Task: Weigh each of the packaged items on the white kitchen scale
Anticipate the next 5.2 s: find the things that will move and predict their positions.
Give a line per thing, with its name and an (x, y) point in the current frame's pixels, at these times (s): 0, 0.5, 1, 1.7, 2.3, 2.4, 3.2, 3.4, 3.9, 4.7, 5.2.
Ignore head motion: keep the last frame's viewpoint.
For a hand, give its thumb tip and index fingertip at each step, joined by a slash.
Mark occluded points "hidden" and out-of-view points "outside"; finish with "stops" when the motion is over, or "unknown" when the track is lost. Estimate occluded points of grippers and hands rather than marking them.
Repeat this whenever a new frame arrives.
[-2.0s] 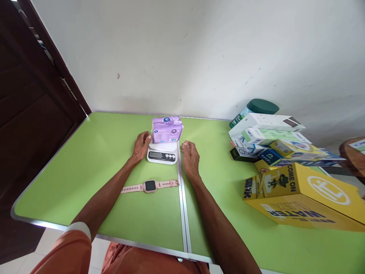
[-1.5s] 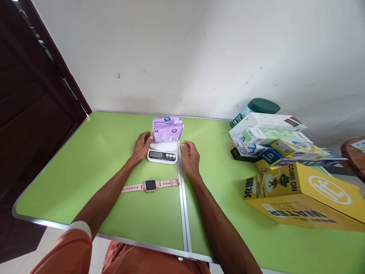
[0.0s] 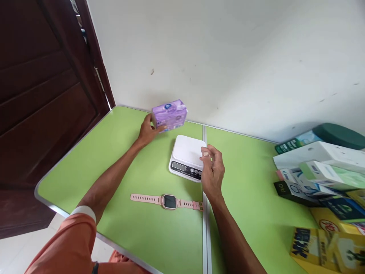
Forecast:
purple tissue pack: (169, 116) (133, 111) (133, 105) stops
slim black and white R&O box: (294, 194) (294, 194) (294, 194) (294, 194) (293, 190) (286, 188) (197, 149) stops
left hand: (166, 128)/(157, 119) (132, 117)/(126, 112) (133, 114)/(123, 106) (301, 190)/(298, 169) (274, 190)/(273, 181) (264, 185)/(261, 176) (184, 152)/(178, 142) (181, 152)/(176, 140) (177, 147)/(169, 135) (179, 149)/(173, 138) (180, 149)/(176, 141)
right hand: (206, 152)/(205, 147) (240, 169)/(235, 165) (240, 175)/(232, 171) (266, 209)/(262, 201) (259, 208)/(258, 198) (266, 209)/(264, 200) (241, 173)/(232, 169) (228, 162)/(217, 156) (224, 163)/(212, 152) (222, 163)/(211, 154) (220, 163)/(211, 155)

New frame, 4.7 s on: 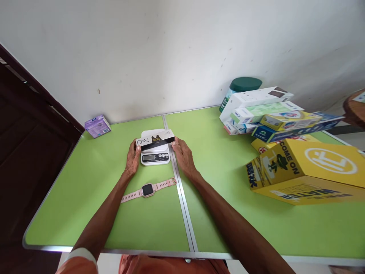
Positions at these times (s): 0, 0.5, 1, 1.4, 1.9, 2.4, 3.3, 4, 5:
slim black and white R&O box: (155, 140) (155, 140) (155, 140) (155, 140) (155, 140) (155, 140) (122, 147) (103, 148) (101, 136)
left hand: (139, 145)/(138, 138) (140, 145)/(141, 140) (140, 145)/(140, 140) (142, 146)/(134, 137) (145, 148)/(136, 138) (145, 147)/(138, 140) (116, 160)/(109, 153) (95, 158)/(91, 152) (100, 155)/(91, 150)
right hand: (173, 142)/(170, 138) (172, 142)/(170, 139) (172, 142)/(170, 139) (172, 143)/(170, 139) (172, 142)/(170, 138) (170, 143)/(170, 138) (138, 150)/(139, 138) (119, 166)/(120, 163) (179, 168)/(175, 163)

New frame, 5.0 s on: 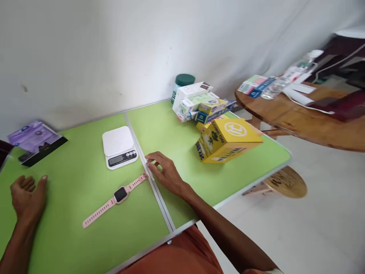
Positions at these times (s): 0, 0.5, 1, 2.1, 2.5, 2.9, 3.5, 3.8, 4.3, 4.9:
yellow WATER box: (227, 140) (227, 140) (233, 141) (118, 124) (114, 129) stops
left hand: (49, 177)/(29, 175) (163, 156)/(153, 140) (217, 155)/(201, 121) (125, 145)/(109, 128) (121, 149)/(108, 131) (96, 153)/(86, 141) (89, 152)/(87, 144) (90, 151)/(89, 144) (95, 151)/(98, 146) (98, 151)/(103, 149)
right hand: (148, 163)/(143, 160) (275, 154)/(252, 147) (249, 153)/(230, 154) (129, 132)/(127, 133) (126, 136)/(125, 136) (145, 134)/(141, 133) (144, 135)/(141, 138) (143, 135)/(141, 139) (140, 138)/(139, 141) (139, 139)/(138, 141)

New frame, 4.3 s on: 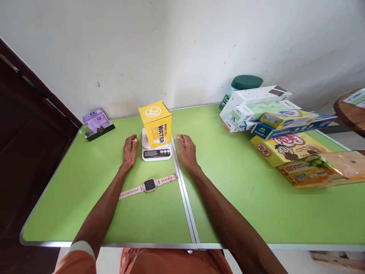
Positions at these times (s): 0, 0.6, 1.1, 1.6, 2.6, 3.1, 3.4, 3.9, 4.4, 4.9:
left hand: (136, 139)/(137, 136) (138, 140)/(141, 139) (140, 140)/(143, 141) (141, 140)/(143, 141) (143, 142)/(142, 141) (144, 142)/(142, 141) (144, 142)/(142, 141) (144, 142)/(142, 141) (144, 142)/(142, 141) (145, 144)/(142, 133)
right hand: (178, 137)/(175, 139) (177, 138)/(174, 140) (176, 138)/(174, 140) (174, 140)/(173, 141) (174, 140)/(172, 142) (173, 140)/(171, 143) (172, 141)/(170, 143) (172, 141)/(170, 144) (172, 141)/(169, 143) (169, 142)/(167, 131)

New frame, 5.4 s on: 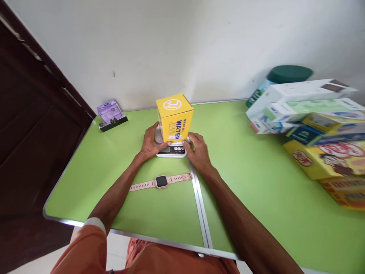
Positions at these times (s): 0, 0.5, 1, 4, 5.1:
yellow WATER box: (175, 118) (167, 123) (121, 135) (99, 129) (99, 129)
orange wrapped pack: (345, 193) hidden hidden (314, 187) (170, 126)
left hand: (172, 143)/(161, 124) (160, 148)/(149, 125) (125, 158)/(112, 140) (296, 209)/(278, 178) (169, 137)/(157, 117)
right hand: (184, 141)/(181, 135) (172, 145)/(170, 143) (137, 150)/(135, 149) (323, 204)/(296, 184) (180, 133)/(182, 123)

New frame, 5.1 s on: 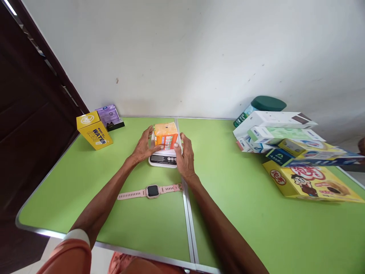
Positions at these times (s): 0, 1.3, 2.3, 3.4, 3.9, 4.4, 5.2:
orange wrapped pack: (166, 136) (165, 137) (165, 137) (162, 136) (123, 144) (119, 133) (118, 127)
left hand: (164, 147)/(154, 126) (153, 147)/(143, 131) (160, 152)/(145, 132) (161, 147)/(152, 135) (126, 152)/(116, 144) (123, 144)/(114, 138) (120, 138)/(114, 134)
right hand: (175, 144)/(177, 134) (185, 142)/(179, 138) (184, 143)/(179, 139) (164, 143)/(166, 139) unknown

